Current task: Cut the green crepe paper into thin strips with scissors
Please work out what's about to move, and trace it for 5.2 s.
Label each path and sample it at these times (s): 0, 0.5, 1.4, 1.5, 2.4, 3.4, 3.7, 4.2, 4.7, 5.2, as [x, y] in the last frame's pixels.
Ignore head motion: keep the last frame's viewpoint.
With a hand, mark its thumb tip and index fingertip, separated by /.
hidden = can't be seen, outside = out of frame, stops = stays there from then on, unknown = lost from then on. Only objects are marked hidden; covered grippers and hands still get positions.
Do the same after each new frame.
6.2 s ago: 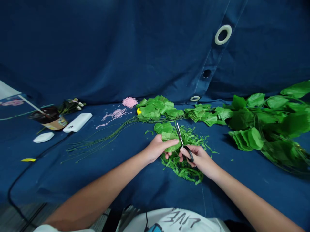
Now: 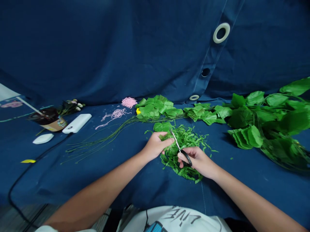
left hand: [176, 140]/[172, 143] [175, 139]/[173, 144] [174, 137]/[172, 140] [177, 141]/[175, 143] [178, 142]/[178, 143] [175, 135]/[176, 138] [175, 135]/[175, 139] stops
right hand: [178, 156]/[180, 164] [180, 154]/[179, 164] [180, 149]/[179, 157] [180, 149]/[179, 157] [180, 149]/[180, 156] [179, 153]/[180, 159] [178, 153]/[180, 160] [176, 155]/[182, 163] [175, 154]/[181, 163] [177, 154]/[179, 161]

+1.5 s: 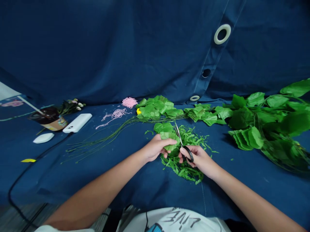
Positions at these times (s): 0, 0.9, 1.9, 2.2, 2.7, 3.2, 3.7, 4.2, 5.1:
left hand: [177, 141]/[175, 143] [178, 142]/[178, 143] [175, 135]/[176, 138] [175, 135]/[176, 139] [175, 136]/[174, 140] stops
right hand: [180, 149]/[179, 157] [180, 150]/[180, 156] [179, 153]/[181, 159] [179, 153]/[180, 160] [176, 155]/[182, 163] [175, 154]/[181, 164] [177, 154]/[179, 162] [177, 155]/[177, 162] [178, 155]/[176, 161]

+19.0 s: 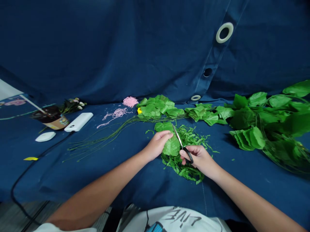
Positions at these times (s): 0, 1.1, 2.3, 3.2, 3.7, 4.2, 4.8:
black-handled scissors: [182, 145] [181, 145] [198, 137] [197, 134] [194, 134] [185, 142] [181, 146]
green crepe paper leaf: [171, 144] [171, 148] [176, 144] [183, 141] [175, 140] [168, 136] [168, 134]
left hand: [174, 134]/[174, 140] [177, 138]/[174, 145] [174, 134]/[175, 145] [182, 145]/[180, 142] [179, 147]/[181, 140] [176, 136]/[176, 142] [175, 135]/[172, 141]
right hand: [179, 154]/[182, 160] [180, 155]/[186, 161] [197, 143]/[190, 142] [198, 137]/[185, 143] [193, 138]/[183, 142] [184, 147]/[180, 155] [180, 155]/[178, 160]

